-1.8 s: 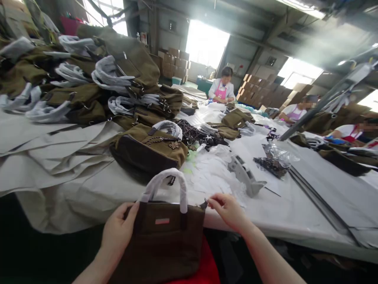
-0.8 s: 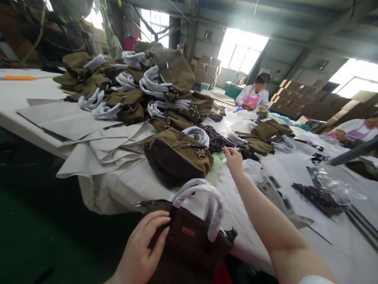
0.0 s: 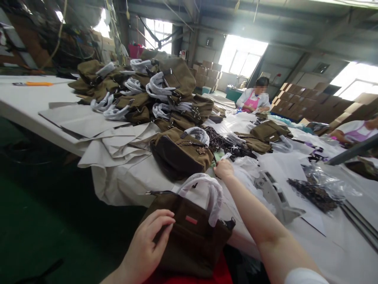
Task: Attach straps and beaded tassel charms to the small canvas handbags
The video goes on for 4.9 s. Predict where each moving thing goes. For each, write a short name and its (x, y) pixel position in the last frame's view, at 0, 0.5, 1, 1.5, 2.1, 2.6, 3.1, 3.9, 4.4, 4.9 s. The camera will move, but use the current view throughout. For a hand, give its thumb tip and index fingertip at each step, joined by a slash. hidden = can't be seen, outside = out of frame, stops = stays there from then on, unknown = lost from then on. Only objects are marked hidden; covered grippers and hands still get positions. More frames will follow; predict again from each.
olive canvas handbag: (186, 233) (184, 234) (186, 234) (186, 237) (179, 225) (179, 225) (182, 227) (186, 231) (165, 235) (186, 148)
beaded tassel charm: (215, 168) (218, 172) (226, 155) (243, 266) (204, 255) (212, 273) (213, 265) (212, 249) (210, 196) (208, 161)
left hand: (169, 226)/(174, 224) (172, 229)/(177, 228) (166, 228)/(172, 227) (183, 232)/(190, 229) (201, 250)/(203, 252) (211, 245)/(210, 250) (225, 225)/(216, 220) (212, 212)/(206, 213) (210, 255)/(210, 265) (124, 169)/(126, 154)
right hand: (214, 168)/(216, 166) (218, 167)/(218, 169) (222, 157)/(221, 159) (243, 216)/(241, 218) (210, 249)/(207, 258) (217, 247)/(215, 255) (214, 240)/(213, 245) (220, 228)/(214, 228) (195, 245)/(189, 222) (210, 131)/(212, 134)

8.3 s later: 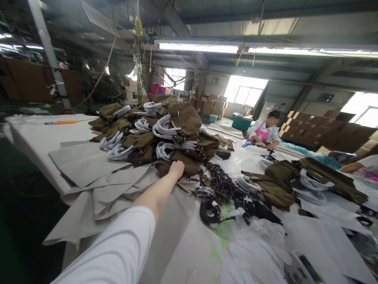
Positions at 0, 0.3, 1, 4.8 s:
olive canvas handbag: (180, 165) (181, 167) outside outside
left hand: (186, 171)/(185, 166) (180, 167)/(178, 167) outside unknown

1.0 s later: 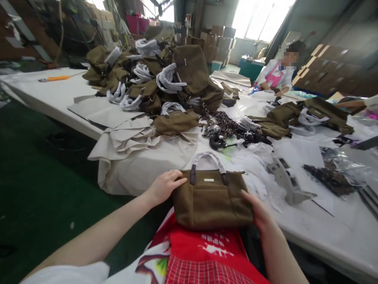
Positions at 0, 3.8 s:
right hand: (245, 192)/(235, 190) (240, 203)/(241, 205)

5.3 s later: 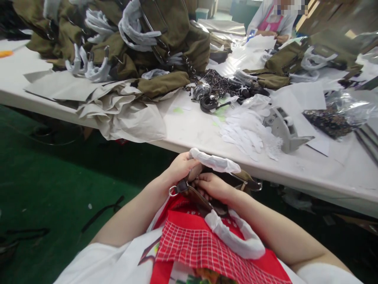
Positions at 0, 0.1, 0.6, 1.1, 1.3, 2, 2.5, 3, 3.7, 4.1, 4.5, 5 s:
olive canvas handbag: (213, 193) (214, 188) (205, 180) (202, 177) (205, 173) (204, 173) (202, 182) (204, 178) (198, 185) (199, 185) (202, 185) (186, 180)
left hand: (205, 160)/(202, 163) (203, 160)/(202, 162) (194, 168)/(196, 165) (189, 160)/(194, 159) (190, 161)/(196, 160) (187, 162)/(192, 161) (194, 161)/(196, 162) (197, 165)/(196, 170) (195, 168)/(195, 173) (194, 169)/(195, 172) (195, 167)/(194, 172) (190, 183)/(199, 177)
right hand: (196, 182)/(194, 189) (199, 180)/(198, 186) (204, 176)/(201, 174) (216, 153)/(213, 156) (217, 122)/(216, 123) (216, 117)/(216, 118) (196, 173)/(191, 176) (210, 169)/(210, 170) (200, 169)/(197, 170) (204, 169)/(201, 168) (188, 188)/(186, 192) unknown

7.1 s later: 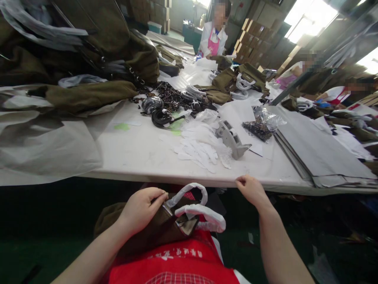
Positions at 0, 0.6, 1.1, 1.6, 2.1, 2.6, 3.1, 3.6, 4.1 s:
olive canvas handbag: (152, 227) (146, 236) (147, 236) (140, 242) (134, 245) (136, 242) (129, 240) (128, 214) (135, 204)
small white paper strip: (239, 181) (199, 198) (205, 179) (166, 205) (157, 213) (149, 210) (146, 212) hidden hidden
left hand: (167, 195)/(167, 201) (170, 209)/(169, 215) (168, 208)/(168, 212) (156, 205)/(161, 211) (152, 202)/(157, 213) (147, 212)/(152, 213) (138, 207)/(135, 214) (165, 134)/(164, 133) (162, 124)/(162, 121)
right hand: (237, 181)/(236, 183) (201, 203)/(207, 207) (204, 184)/(205, 182) (170, 203)/(169, 207) (163, 214)/(165, 217) (157, 213)/(159, 218) (146, 217)/(138, 206) (157, 206)/(153, 214) (163, 200)/(159, 209)

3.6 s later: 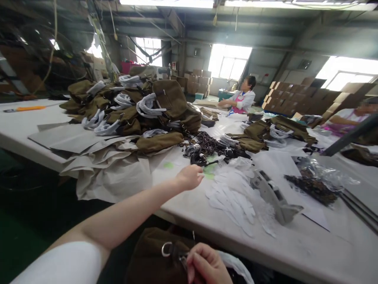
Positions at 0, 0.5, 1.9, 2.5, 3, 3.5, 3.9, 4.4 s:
olive canvas handbag: (165, 256) (172, 246) (178, 268) (177, 282) outside outside outside outside
coiled black strap: (198, 159) (201, 162) (192, 225) (187, 235) (184, 252) (184, 268) (180, 275) outside
left hand: (204, 178)/(202, 176) (200, 167)/(200, 164) (199, 223)/(192, 228) (191, 239)/(193, 239) (188, 245)/(194, 252) (192, 249)/(194, 253) (189, 267)/(190, 274) outside
right hand: (192, 257)/(185, 268) (199, 252)/(191, 263) (200, 232)/(196, 243) (195, 241)/(192, 257) (187, 263)/(187, 263) outside/(192, 282) outside/(191, 270) outside/(191, 262)

